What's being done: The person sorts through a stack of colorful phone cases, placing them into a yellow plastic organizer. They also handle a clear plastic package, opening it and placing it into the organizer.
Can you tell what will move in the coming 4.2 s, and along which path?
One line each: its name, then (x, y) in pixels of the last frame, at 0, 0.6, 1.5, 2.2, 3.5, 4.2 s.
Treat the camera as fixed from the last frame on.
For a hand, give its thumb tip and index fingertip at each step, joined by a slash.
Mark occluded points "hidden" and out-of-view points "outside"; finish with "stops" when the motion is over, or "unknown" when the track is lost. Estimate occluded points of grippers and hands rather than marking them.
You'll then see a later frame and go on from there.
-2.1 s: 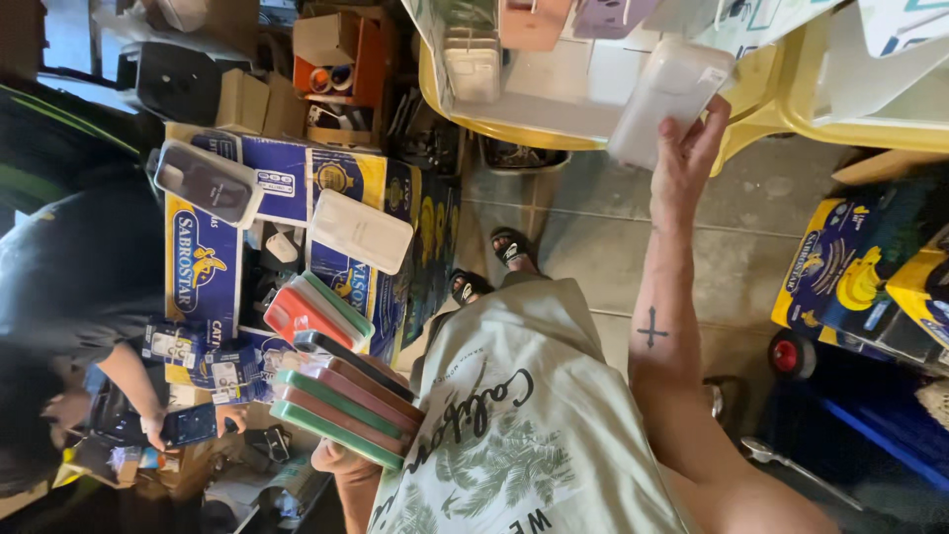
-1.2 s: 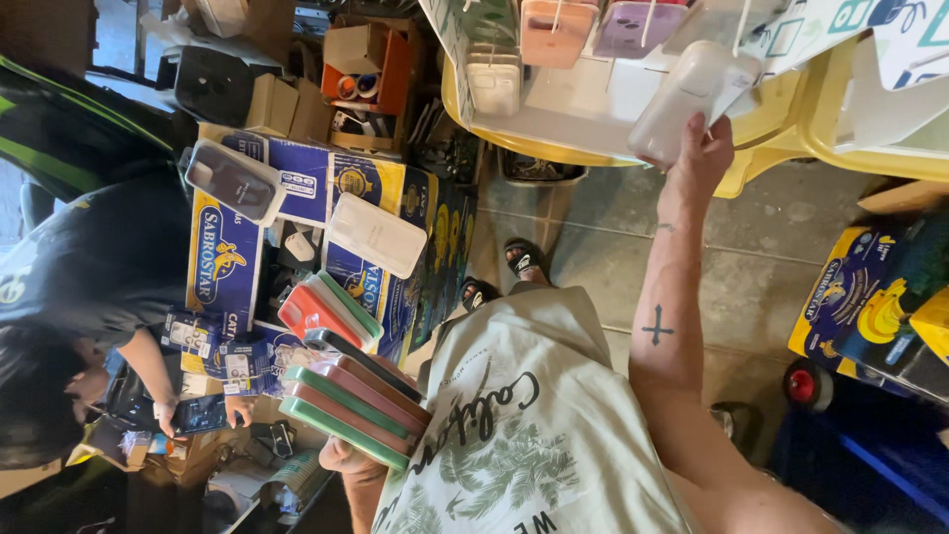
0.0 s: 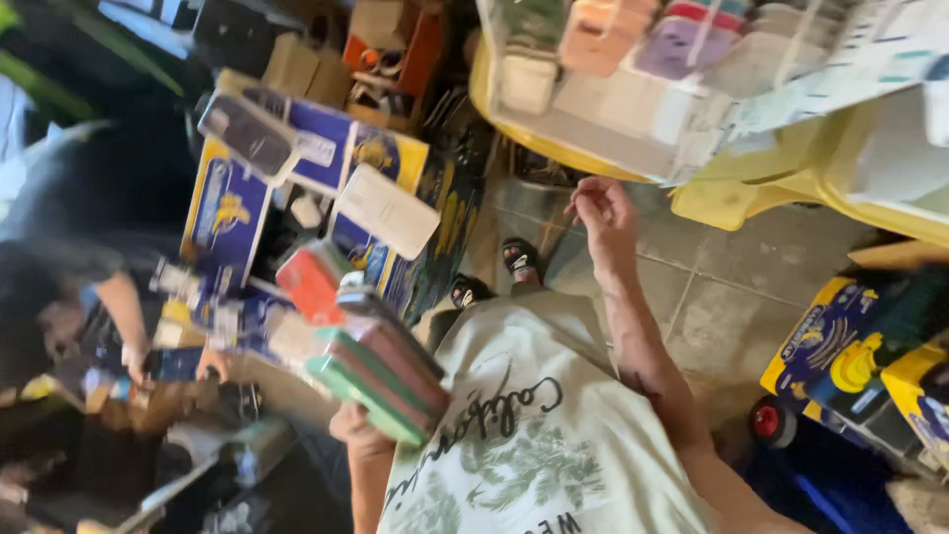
mint green phone case: (363, 400) (377, 427) (370, 446) (401, 373) (417, 342) (483, 291)
pale pink phone case: (377, 389) (399, 410) (394, 431) (424, 354) (454, 308) (654, 362)
green phone case: (380, 375) (398, 391) (395, 417) (427, 338) (481, 276) hidden
bright pink phone case: (393, 366) (418, 396) (413, 416) (449, 339) (475, 249) (698, 311)
orange phone case: (405, 359) (424, 386) (429, 393) (488, 315) hidden (651, 326)
black phone case: (397, 334) (421, 351) (471, 363) (463, 266) (442, 230) (640, 312)
left hand: (374, 394)/(388, 358) (377, 431)/(386, 398) (381, 455)/(384, 425) (402, 380)/(411, 348) (389, 332)/(407, 324) (472, 300)/(466, 273)
right hand: (584, 205)/(584, 196) (446, 374)/(438, 340) (489, 391)/(499, 333) (490, 326)/(497, 301) (470, 314)/(475, 253) (693, 355)/(686, 320)

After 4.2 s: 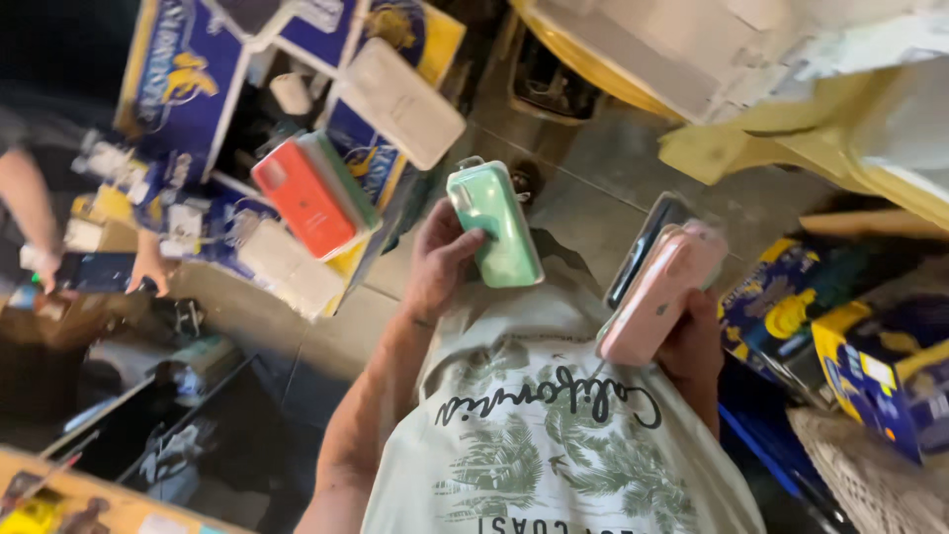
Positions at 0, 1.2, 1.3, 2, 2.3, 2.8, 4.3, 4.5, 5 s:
mint green phone case: (495, 225) (614, 22) (612, 22) outside hidden hidden hidden hidden hidden
pale pink phone case: (655, 298) (765, 304) (761, 304) (745, 272) (716, 220) (613, 97) (592, 11) (592, 11) hidden
green phone case: hidden (739, 298) (732, 299) (780, 229) (800, 202) (711, 161) (732, 217) (727, 219) (652, 268)
bright pink phone case: (703, 248) hidden hidden hidden (809, 168) (777, 131) (790, 194) (782, 197) (697, 241)
orange phone case: (654, 263) (763, 266) (759, 266) hidden hidden hidden hidden hidden hidden
black phone case: (644, 249) (759, 245) (754, 246) (748, 218) (782, 134) (771, 95) (775, 159) (761, 163) (668, 220)
left hand: (484, 236)/(475, 205) (607, 15)/(598, 1) (610, 10)/(600, 2) (634, 14)/outside (638, 41)/(647, 24) (622, 85)/(618, 77) (570, 63)/(550, 63) (553, 120)/(539, 124) (521, 168)/(518, 172)
right hand: (698, 291)/(687, 257) (813, 301)/(778, 288) (807, 302)/(764, 286) (783, 280)/(780, 248) (768, 209)/(783, 178) (704, 161)/(757, 130) (749, 201)/(776, 186) (740, 203)/(765, 190) (676, 263)/(680, 254)

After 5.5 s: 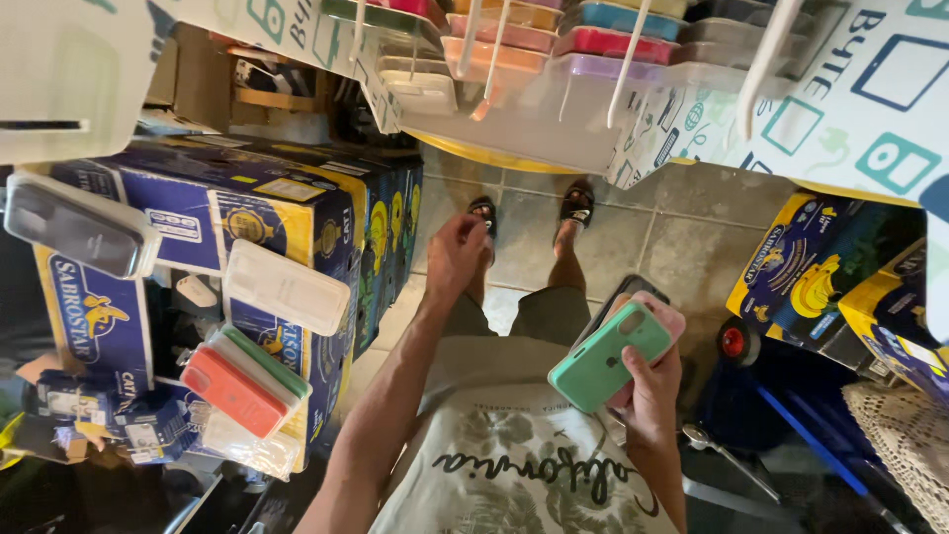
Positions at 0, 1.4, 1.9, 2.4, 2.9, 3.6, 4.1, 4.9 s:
green phone case: (609, 357) (569, 316) (490, 156) (484, 97) (509, 105) hidden hidden hidden
bright pink phone case: (661, 323) (634, 326) (636, 338) (624, 325) (623, 337) (604, 327) (490, 171) (492, 133)
orange phone case: hidden hidden (606, 319) (600, 319) (593, 320) (607, 328) (618, 334) (621, 342)
black phone case: (630, 294) (645, 268) (638, 276) (632, 263) (631, 273) (639, 271) (651, 280) (654, 286)
left hand: (482, 235)/(485, 233) (563, 318)/(559, 298) (479, 163)/(476, 150) (501, 109)/(485, 109) (497, 98)/(493, 95) (577, 316)/(579, 287) (472, 153)/(478, 150) (483, 112)/(483, 111)
right hand: (628, 359)/(643, 315) (630, 319)/(638, 288) (655, 340)/(667, 306) (669, 332)/(674, 309) (673, 338)/(663, 309) (640, 329)/(634, 313) (642, 335)/(657, 320) (645, 341)/(659, 324)

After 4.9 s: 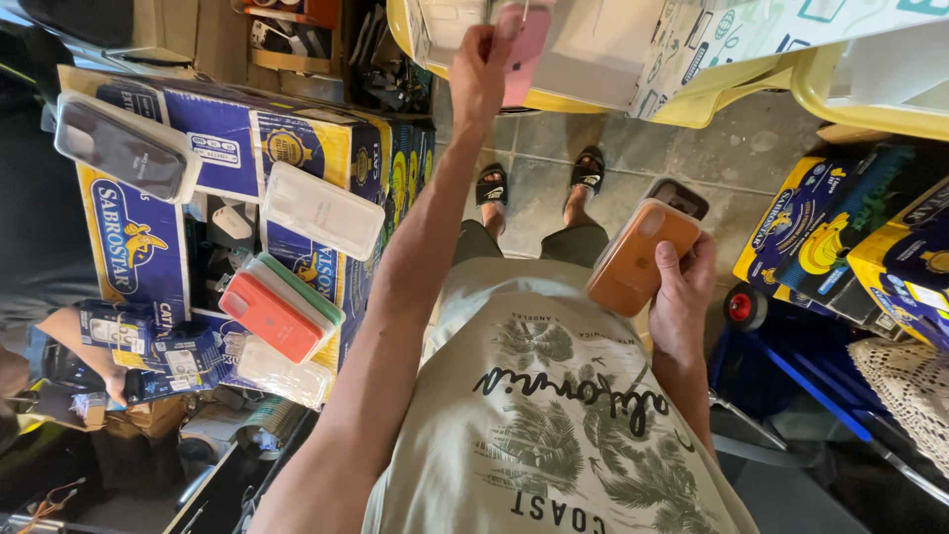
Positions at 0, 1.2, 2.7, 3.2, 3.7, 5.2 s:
bright pink phone case: (519, 53) (510, 83) (531, 43) hidden hidden hidden
orange phone case: (644, 258) (651, 259) (649, 261) (651, 260) (587, 222) (524, 44)
black phone case: (676, 200) (686, 203) (681, 203) (684, 199) (640, 198) (648, 219)
left hand: (512, 27)/(509, 35) (501, 47)/(501, 65) (507, 25)/(510, 12) (541, 41)/outside (589, 224)/(591, 195) (514, 30)/(500, 12)
right hand: (667, 252)/(680, 240) (676, 255)/(688, 253) (672, 255)/(682, 248) (677, 253)/(688, 245) (652, 231)/(647, 203) (656, 247)/(664, 218)

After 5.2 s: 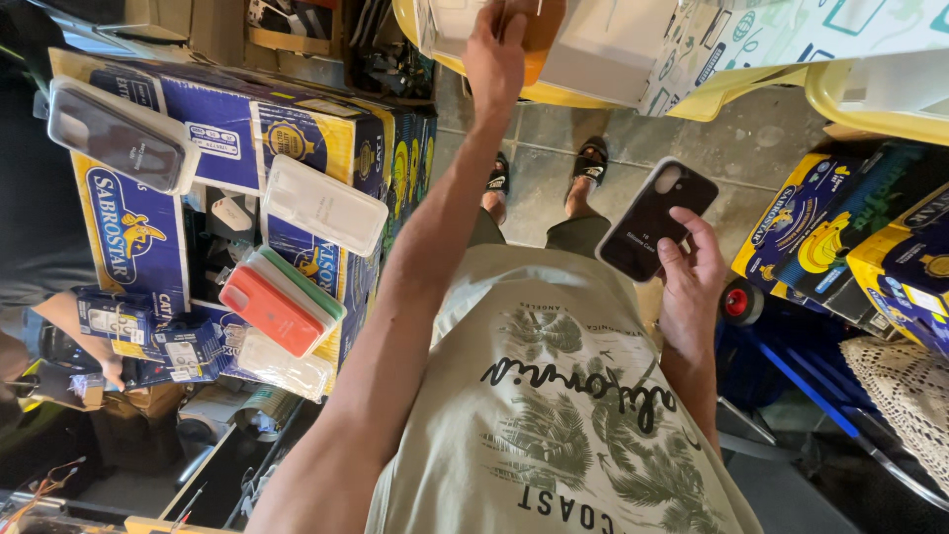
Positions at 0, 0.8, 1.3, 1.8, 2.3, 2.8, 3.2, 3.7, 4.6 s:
black phone case: (657, 220) (635, 213) (540, 70) (536, 27) (542, 11) (541, 13) (544, 3) stops
dark gray phone case: (117, 138) (117, 138) (117, 138) (117, 138) (117, 138) (117, 138) (117, 138) (117, 138) (161, 118)
left hand: (526, 18)/outside (532, 56)/(528, 33) (473, 222)/(479, 214) (450, 312)/(457, 304) (477, 324)/(477, 316) (395, 324)/(398, 317) (183, 361)/(192, 352) (296, 294)/(261, 301) (147, 81)/(101, 130)
right hand: (665, 248)/(674, 219) (642, 247)/(641, 228) (557, 96)/(532, 64) (555, 60)/(528, 35) (555, 44)/(533, 5) (550, 29)/(527, 5) (562, 66)/(549, 49) (427, 256)/(420, 251) (476, 256)/(473, 248)

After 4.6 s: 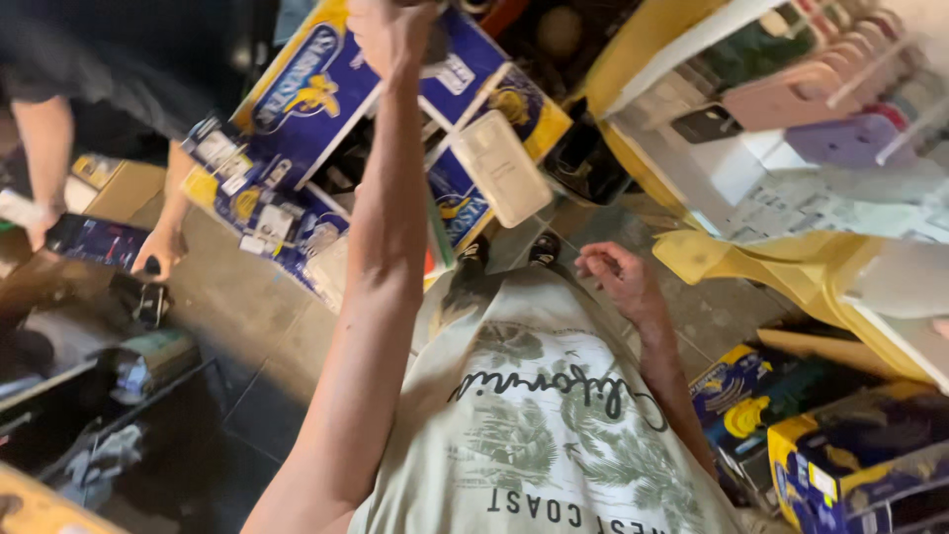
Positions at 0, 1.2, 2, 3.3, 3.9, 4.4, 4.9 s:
dark gray phone case: (426, 30) (707, 207) (736, 148) hidden hidden hidden hidden
translucent white packaged phone case: hidden (659, 250) (649, 251) (712, 186) (709, 188) (738, 153) hidden
translucent white packaged phone case: hidden (630, 253) (619, 257) (608, 247) (614, 250) (613, 257) (631, 255)
left hand: outside/(359, 9) (661, 260)/(634, 237) (654, 263)/(621, 239) (608, 242)/(596, 234) (614, 246)/(601, 240) (616, 254)/(600, 247) (622, 258)/(619, 243)
right hand: (591, 268)/(584, 263) (719, 213)/(740, 197) (767, 146)/(805, 136) (709, 197)/(726, 184) (713, 201)/(728, 187) (759, 156)/(772, 144) (676, 227)/(656, 227)

